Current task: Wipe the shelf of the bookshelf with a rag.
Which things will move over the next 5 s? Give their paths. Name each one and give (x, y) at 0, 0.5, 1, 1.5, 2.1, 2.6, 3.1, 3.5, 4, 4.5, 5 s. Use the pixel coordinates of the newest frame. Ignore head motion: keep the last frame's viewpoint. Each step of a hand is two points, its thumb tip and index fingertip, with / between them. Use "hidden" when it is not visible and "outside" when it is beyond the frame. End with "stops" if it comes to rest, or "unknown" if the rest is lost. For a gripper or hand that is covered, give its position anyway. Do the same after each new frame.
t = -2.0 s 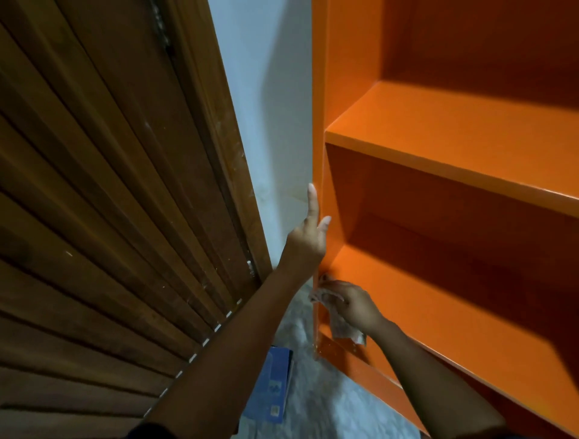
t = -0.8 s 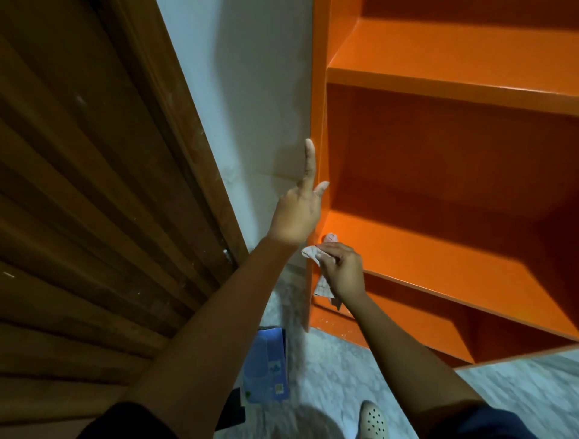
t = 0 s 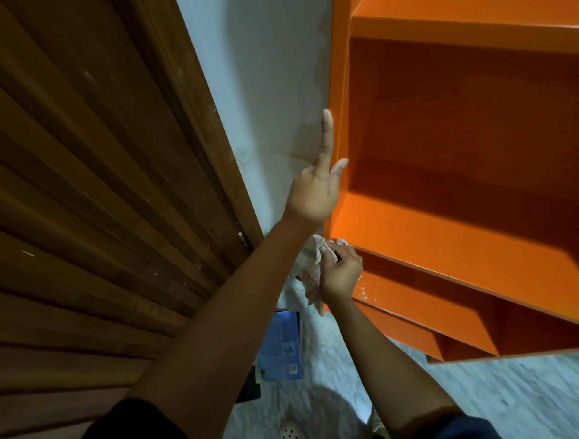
pale checked rag: (316, 269) (318, 267) (327, 279) (352, 286) (353, 275) (407, 306) (396, 291) (373, 283) (369, 314) (353, 272) (343, 298)
left hand: (342, 160)/(314, 113) (339, 159)/(312, 117) (338, 168)/(310, 136) (333, 251)/(318, 232) (332, 275)/(320, 265) (328, 273)/(319, 265) (328, 275)/(319, 268) (329, 272)/(320, 270) stops
right hand: (324, 250)/(323, 243) (329, 244)/(330, 241) (335, 253)/(332, 259) (355, 267)/(354, 268) (352, 261)/(354, 261) (417, 293)/(414, 291) (395, 284)/(401, 276) (366, 274)/(363, 265) (362, 298)/(361, 305) (349, 261)/(347, 253) (333, 291)/(332, 288)

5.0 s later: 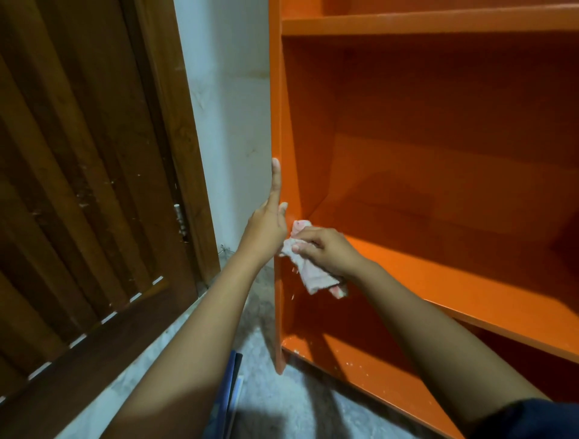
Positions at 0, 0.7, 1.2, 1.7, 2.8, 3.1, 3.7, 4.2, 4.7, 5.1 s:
pale checked rag: (309, 266) (541, 304) (452, 300) (509, 320) (407, 271) (336, 247) (303, 231) (332, 244) (418, 293) (479, 301)
left hand: (289, 202)/(274, 162) (353, 252)/(338, 220) (327, 248)/(319, 234) (341, 253)/(327, 238) (312, 236)/(313, 228) (293, 201)/(274, 162) (284, 186)/(265, 145) (286, 201)/(265, 162) (286, 232)/(263, 195) (281, 238)/(262, 203)
right hand: (292, 246)/(292, 249) (567, 268)/(552, 278) (437, 303)/(446, 283) (535, 285)/(512, 293) (377, 293)/(385, 266) (317, 262)/(318, 247) (273, 238)/(301, 214) (307, 259)/(323, 240) (411, 275)/(417, 257) (477, 276)/(492, 278)

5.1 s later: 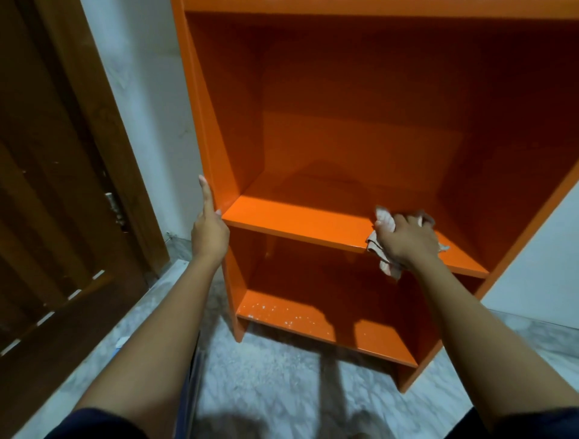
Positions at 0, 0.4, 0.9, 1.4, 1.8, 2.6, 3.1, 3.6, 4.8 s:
pale checked rag: (385, 241) (384, 267) (377, 336) (316, 320) (249, 318) (254, 311) (248, 313) (233, 287) (250, 299)
left hand: (217, 209)/(194, 177) (227, 219)/(200, 188) (235, 259)/(214, 239) (228, 265)/(212, 244) (229, 266)/(213, 245) (229, 265)/(216, 243) (224, 249)/(211, 226) (223, 250)/(211, 227) (222, 252)/(210, 231)
right hand: (381, 221)/(394, 222) (385, 268)/(384, 254) (378, 331)/(390, 330) (307, 318)/(319, 307) (249, 315)/(246, 308) (249, 304)/(244, 301) (255, 293)/(253, 288) (238, 267)/(238, 263) (232, 313)/(247, 288)

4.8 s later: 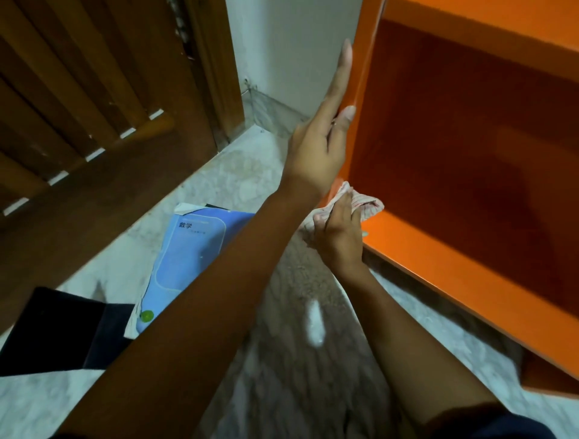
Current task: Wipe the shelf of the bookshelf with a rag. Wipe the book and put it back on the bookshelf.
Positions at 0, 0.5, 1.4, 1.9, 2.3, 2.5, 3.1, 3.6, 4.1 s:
pale checked rag: (348, 205) (345, 207) (426, 259) (483, 297) (467, 278) (334, 259) (233, 286) (244, 306) (290, 191)
blue math textbook: (190, 262) (190, 262) (190, 262) (190, 262) (190, 262) (190, 262) (190, 283) (200, 292) (129, 200)
left hand: (348, 106)/(333, 54) (348, 105)/(332, 57) (354, 108)/(340, 44) (351, 106)/(331, 43) (302, 157)/(316, 143) (222, 191)/(233, 185) (168, 260)/(160, 255) (176, 258)/(180, 246) (33, 115)/(26, 52)
right hand: (319, 216)/(348, 187) (316, 221)/(347, 196) (414, 284)/(423, 254) (470, 319)/(485, 291) (454, 284)/(456, 270) (333, 264)/(332, 249) (253, 250)/(239, 267) (260, 263)/(250, 282) (286, 144)/(289, 87)

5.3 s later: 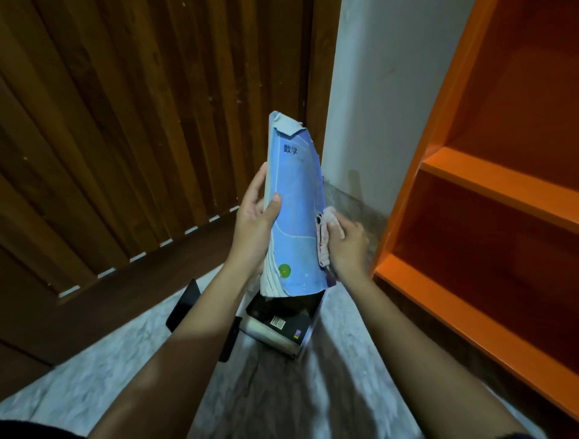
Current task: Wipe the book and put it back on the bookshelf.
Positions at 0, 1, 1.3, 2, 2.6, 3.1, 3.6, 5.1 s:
pale checked rag: (327, 235) (373, 262) (371, 253) (299, 281) (353, 228) (302, 260) (337, 267) (521, 111)
blue math textbook: (295, 213) (321, 232) (334, 237) (289, 226) (313, 257) (279, 231) (298, 251) (473, 93)
left hand: (283, 197)/(270, 168) (287, 207)/(276, 180) (284, 218)/(281, 194) (272, 219)/(253, 194) (292, 198)/(292, 171) (255, 183)/(249, 161) (273, 196)/(271, 175) outside
right hand: (332, 219)/(328, 207) (357, 255)/(358, 238) (355, 252)/(363, 227) (294, 279)/(300, 251) (366, 213)/(363, 202) (310, 262)/(303, 241) (345, 251)/(352, 236) (524, 86)/(551, 55)

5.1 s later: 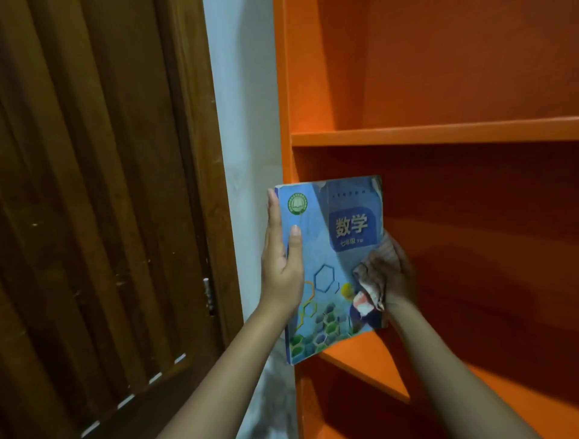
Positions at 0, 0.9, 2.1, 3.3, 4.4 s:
pale checked rag: (373, 279) (385, 268) outside outside (177, 412)
blue math textbook: (330, 264) (331, 253) (339, 242) stops
left hand: (300, 221)/(272, 185) (306, 224)/(287, 192) outside/(175, 430) outside (103, 401)/(92, 350)
right hand: (368, 256)/(375, 234) (392, 247)/(397, 231) outside outside (188, 390)/(185, 357)

